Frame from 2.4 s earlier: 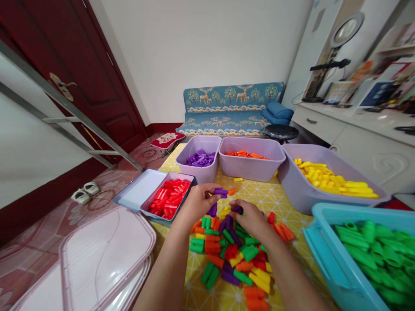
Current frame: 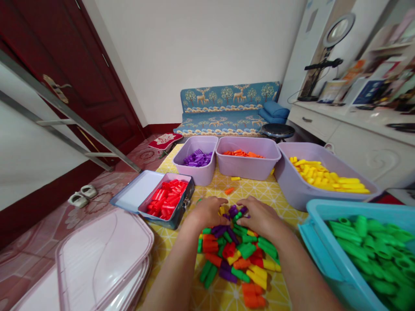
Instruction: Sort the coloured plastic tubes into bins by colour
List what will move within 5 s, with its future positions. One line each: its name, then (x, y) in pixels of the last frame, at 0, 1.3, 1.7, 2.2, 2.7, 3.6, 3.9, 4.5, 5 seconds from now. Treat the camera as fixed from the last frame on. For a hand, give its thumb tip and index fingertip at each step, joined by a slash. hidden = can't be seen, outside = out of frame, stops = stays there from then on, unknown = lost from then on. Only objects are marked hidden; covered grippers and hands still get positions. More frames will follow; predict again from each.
green double tube piece: hidden (230, 214) (228, 202) (221, 176) (222, 177) hidden hidden hidden hidden
purple plastic tube piece: hidden hidden hidden (237, 212) (237, 212) (237, 212) (237, 212) (233, 202) (221, 177)
left hand: (229, 224)/(229, 204) (207, 176)/(201, 161) (232, 210)/(236, 205) (224, 183)/(222, 173) (224, 185)/(222, 177) (221, 182)/(220, 178) (224, 197)/(223, 191) (231, 210)/(234, 196) (226, 183)/(231, 176)
right hand: (240, 221)/(236, 206) (233, 211)/(229, 209) (232, 204)/(229, 200) (230, 196)/(231, 176) (227, 200)/(224, 179) (328, 187)/(412, 168) (258, 188)/(258, 176) (236, 205)/(232, 202) (229, 198)/(224, 180)

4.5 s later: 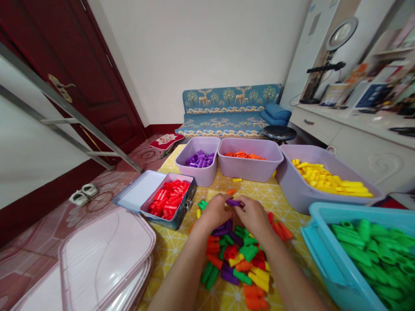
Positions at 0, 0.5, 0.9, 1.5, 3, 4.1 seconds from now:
purple plastic tube piece: (235, 203) (225, 178) (222, 175) hidden hidden hidden
pile of mixed coloured tubes: (237, 246) (237, 246) (237, 246) (237, 246) (244, 234) (236, 225)
left hand: (233, 212)/(236, 198) (229, 184)/(233, 177) (224, 181)/(223, 174) (203, 175)/(201, 165) (227, 244)/(211, 211) (229, 193)/(232, 192)
right hand: (238, 207)/(233, 204) (232, 200)/(227, 181) (234, 200)/(230, 177) (231, 200)/(228, 181) (263, 254)/(278, 227) (238, 203)/(236, 190)

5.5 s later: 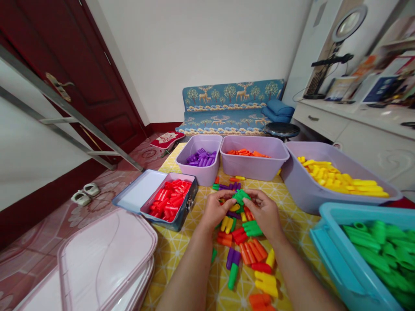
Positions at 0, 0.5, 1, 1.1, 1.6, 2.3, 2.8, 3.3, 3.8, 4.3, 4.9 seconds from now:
green triple tube piece: (241, 197) (340, 179) hidden hidden hidden hidden hidden hidden hidden hidden hidden
green plastic tube piece: hidden hidden hidden hidden (244, 200) (362, 185) hidden hidden hidden hidden hidden
orange plastic tube piece: hidden hidden hidden hidden hidden (245, 210) (245, 210) (242, 205) (241, 196) (238, 199) (243, 213)
left hand: (237, 200)/(237, 194) (231, 194)/(233, 191) (229, 198)/(226, 185) (231, 203)/(231, 188) (232, 202)/(234, 192) (235, 196)/(236, 195) (235, 197)/(236, 196) (236, 198)/(238, 198) (238, 199)/(237, 192) (243, 205)/(242, 193) (232, 197)/(236, 193)
right hand: (245, 198)/(245, 192) (335, 183)/(329, 180) (249, 200)/(249, 185) (246, 208)/(240, 190) (242, 202)/(240, 197) (350, 188)/(343, 181) (264, 192)/(262, 192) (250, 211)/(246, 201) (240, 199)/(243, 194) (242, 193)/(241, 194) (239, 210)/(239, 207)

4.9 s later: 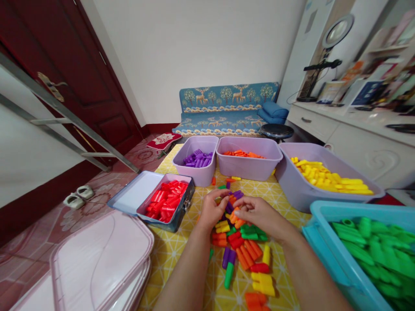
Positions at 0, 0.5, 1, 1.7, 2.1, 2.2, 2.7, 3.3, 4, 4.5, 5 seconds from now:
purple plastic tube piece: (238, 194) (238, 194) (232, 198) (241, 192) (249, 189) (240, 193) (216, 176) hidden hidden hidden hidden
orange triple tube piece: hidden hidden hidden hidden hidden hidden (234, 211) (234, 211) (242, 197) (237, 200) (247, 146)
left hand: (228, 197)/(232, 193) (226, 197)/(225, 187) (231, 207)/(232, 192) (238, 203)/(236, 194) (240, 205)/(240, 197) (239, 203)/(236, 191) (218, 181)/(213, 171) (224, 190)/(225, 181) (229, 198)/(228, 206) (222, 192)/(222, 201) (224, 193)/(222, 204)
right hand: (234, 210)/(234, 206) (246, 193)/(246, 188) (244, 210)/(234, 192) (240, 195)/(241, 191) (250, 189)/(248, 188) (244, 192)/(242, 189) (239, 194)/(239, 191) (242, 195)/(241, 194) (238, 199)/(239, 192) (239, 200)/(238, 196) (258, 184)/(259, 174)

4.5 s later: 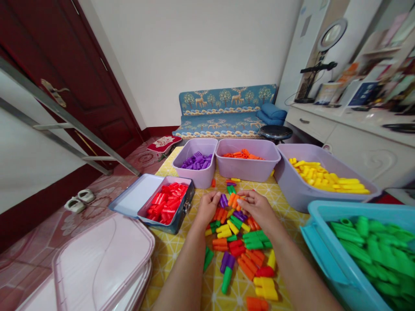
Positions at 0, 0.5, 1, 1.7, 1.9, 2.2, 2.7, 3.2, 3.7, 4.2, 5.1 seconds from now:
orange triple tube piece: (236, 201) (245, 148) hidden hidden hidden hidden hidden hidden hidden hidden hidden
purple double tube piece: (224, 200) (226, 203) (224, 198) (189, 165) hidden hidden hidden hidden hidden hidden hidden
purple double tube piece: (240, 216) (240, 216) (239, 211) (238, 208) (238, 208) (239, 207) (233, 200) (224, 190) (196, 175) (194, 175) hidden
left hand: (222, 193)/(222, 203) (224, 194)/(222, 205) (221, 192)/(223, 191) (196, 176)/(196, 166) (204, 182)/(205, 168) (225, 192)/(230, 188) (232, 202)/(234, 196) (224, 195)/(227, 188) (198, 178)/(197, 169) (195, 176)/(195, 166) (208, 177)/(206, 165)
right hand: (238, 201)/(237, 197) (256, 185)/(258, 176) (238, 217)/(234, 206) (234, 213)/(235, 203) (234, 212)/(234, 203) (235, 211)/(237, 203) (233, 205)/(234, 199) (236, 200)/(236, 196) (235, 203)/(232, 201) stops

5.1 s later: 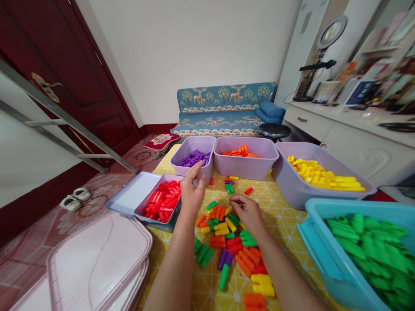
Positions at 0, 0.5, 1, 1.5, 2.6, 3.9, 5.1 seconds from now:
green plastic tube piece: hidden hidden hidden (236, 216) (245, 193) (230, 210) hidden
left hand: (206, 175)/(204, 163) (222, 218)/(223, 204) (222, 200)/(225, 187) (226, 196)/(227, 192) (238, 204)/(237, 204) (225, 201)/(234, 196) (229, 203)/(233, 204)
right hand: (232, 202)/(229, 201) (232, 202)/(229, 201) (236, 212)/(234, 205) (233, 225)/(230, 213) (245, 190)/(247, 189) (240, 209)/(233, 198) (247, 211)/(249, 202)

